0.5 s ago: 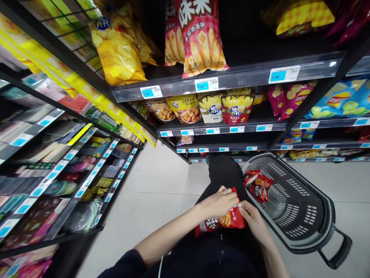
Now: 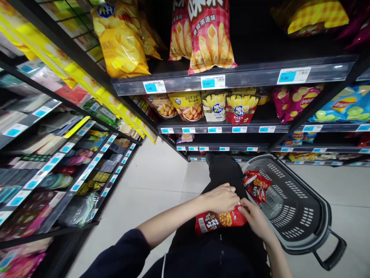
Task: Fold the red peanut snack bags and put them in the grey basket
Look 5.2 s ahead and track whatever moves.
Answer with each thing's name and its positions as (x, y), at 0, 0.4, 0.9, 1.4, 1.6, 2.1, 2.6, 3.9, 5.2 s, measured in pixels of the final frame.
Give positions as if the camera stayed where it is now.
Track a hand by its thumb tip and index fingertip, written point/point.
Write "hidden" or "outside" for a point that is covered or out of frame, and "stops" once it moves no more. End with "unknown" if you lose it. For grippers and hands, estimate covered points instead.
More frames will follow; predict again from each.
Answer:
red peanut snack bag: (221, 219) (222, 217) (221, 214) (224, 215) (227, 212) (231, 208) (234, 204) (234, 209) (236, 206)
left hand: (236, 205)/(232, 205) (234, 200)/(233, 201) (223, 205)/(219, 198) (238, 209)/(233, 192) (241, 203)/(237, 196) (241, 197)/(235, 180) (240, 188)/(238, 190) (231, 239)/(235, 185) (223, 244)/(227, 185)
right hand: (238, 206)/(241, 213) (237, 199)/(237, 204) (234, 197)/(239, 207) (239, 198)/(240, 206) (241, 199)/(238, 200) (245, 191)/(248, 201) (245, 185)/(247, 195) (237, 164)/(247, 171) (243, 158)/(250, 164)

